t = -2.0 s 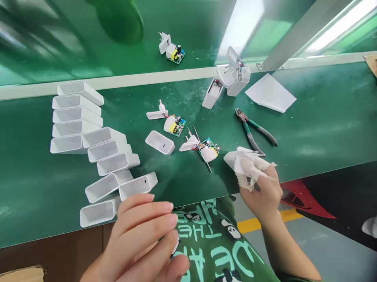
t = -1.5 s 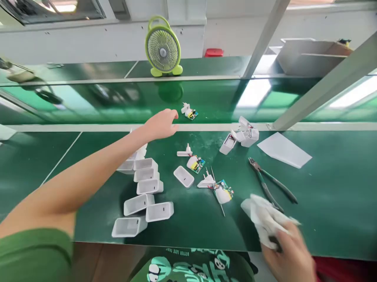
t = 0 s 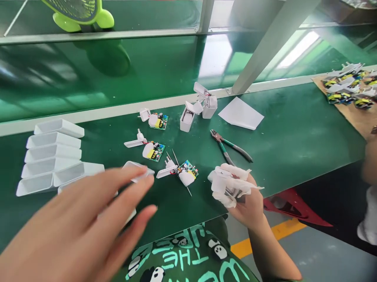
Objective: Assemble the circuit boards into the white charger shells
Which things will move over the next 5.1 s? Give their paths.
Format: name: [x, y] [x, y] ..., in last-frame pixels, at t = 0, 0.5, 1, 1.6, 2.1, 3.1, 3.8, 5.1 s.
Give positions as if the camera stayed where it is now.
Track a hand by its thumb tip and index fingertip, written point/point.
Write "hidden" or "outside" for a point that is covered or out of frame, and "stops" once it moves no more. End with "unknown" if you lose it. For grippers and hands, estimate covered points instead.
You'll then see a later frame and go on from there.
white charger shell with circuit board and plug: [223, 185] [212, 193] [217, 198] [214, 196] [205, 197] [183, 198] hidden [99, 94]
circuit board with white plug: [156, 120] [156, 120] [156, 120] [156, 120] [156, 120] [156, 120] [156, 120] [154, 129]
white charger shell: [112, 224] [112, 224] [112, 224] [112, 224] [112, 224] [112, 224] [112, 224] [155, 216]
left hand: [140, 222]/[155, 182] [217, 209]/[212, 177] [220, 212]/[218, 182] [217, 206]/[215, 180] [187, 219]/[182, 191] [187, 217]/[177, 181] [114, 236]/[103, 244] [156, 227]/[147, 199]
right hand: [218, 191]/[222, 181] [216, 210]/[226, 188] [223, 205]/[223, 194] [226, 204]/[216, 204] unknown

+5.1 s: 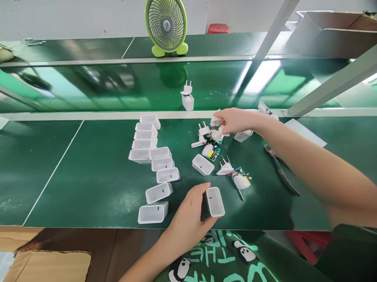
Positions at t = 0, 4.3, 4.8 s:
circuit board with white plug: [217, 132] hidden [249, 212]
white charger shell: [214, 203] [225, 207] [224, 212]
left hand: [214, 213]/[212, 186] [206, 184]/[226, 189] [198, 189]/[222, 196]

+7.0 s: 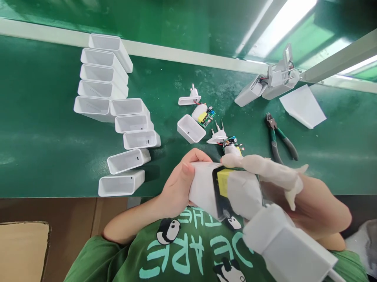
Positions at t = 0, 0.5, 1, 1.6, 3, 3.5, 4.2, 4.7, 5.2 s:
circuit board with white plug: [240, 194] [236, 194] [268, 191] [296, 188] [278, 176] [279, 173] [281, 169] [281, 173] [282, 177]
white charger shell: [207, 189] [206, 189] [251, 188] [297, 187] [277, 176] [272, 171] [265, 165] [286, 161] [284, 174]
left hand: [176, 160]/[208, 170] [182, 161]/[209, 172] [217, 173]/[235, 178] [301, 186]/[323, 178] [278, 192]/[295, 195] [269, 196]/[283, 199] [264, 197]/[280, 192] [262, 187]/[284, 153] [283, 204]/[277, 150]
right hand: [238, 212]/[256, 160] [238, 210]/[241, 166] unknown

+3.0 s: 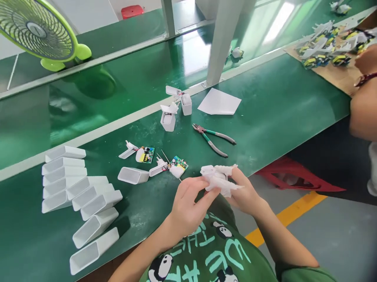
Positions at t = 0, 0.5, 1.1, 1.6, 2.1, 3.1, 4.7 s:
circuit board with white plug: [214, 175] [213, 172] [212, 169] [203, 176] [191, 184] [188, 183] hidden
white charger shell: [214, 175] [209, 173] [203, 171] [189, 170] [192, 181] [190, 182] [80, 119]
left hand: [209, 192]/[218, 188] [192, 203]/[198, 201] [188, 207]/[188, 199] [191, 197]/[171, 172] [197, 206]/[158, 176] [177, 212]/[157, 179] [73, 105]/[62, 99]

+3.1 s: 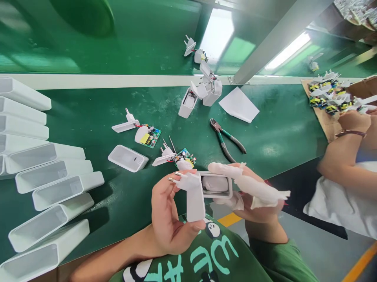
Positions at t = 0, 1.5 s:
white charger shell: [214, 186] [52, 42]
left hand: [204, 224]/[181, 176] [44, 9]/outside

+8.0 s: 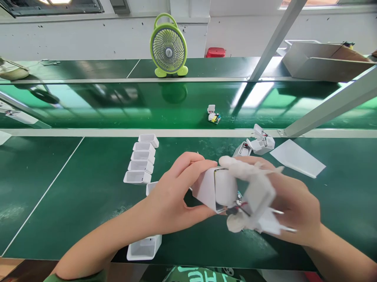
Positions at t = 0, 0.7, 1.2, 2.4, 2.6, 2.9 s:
white charger shell: [207, 189] [259, 188] [262, 182] [270, 183] stops
circuit board with white plug: [231, 192] [274, 192] [269, 184] [267, 179] [269, 180] [269, 182]
circuit board with white plug: [214, 116] [199, 114] [194, 111] [212, 148] stops
left hand: [214, 203]/[220, 168] [201, 111]/[199, 108] [192, 108]/[185, 114] [271, 178]/[279, 170] [270, 177]/[276, 172] [256, 188]/[267, 191]
right hand: [232, 213]/[232, 186] [279, 200]/[285, 173] [270, 194]/[272, 176] [274, 196]/[278, 179] stops

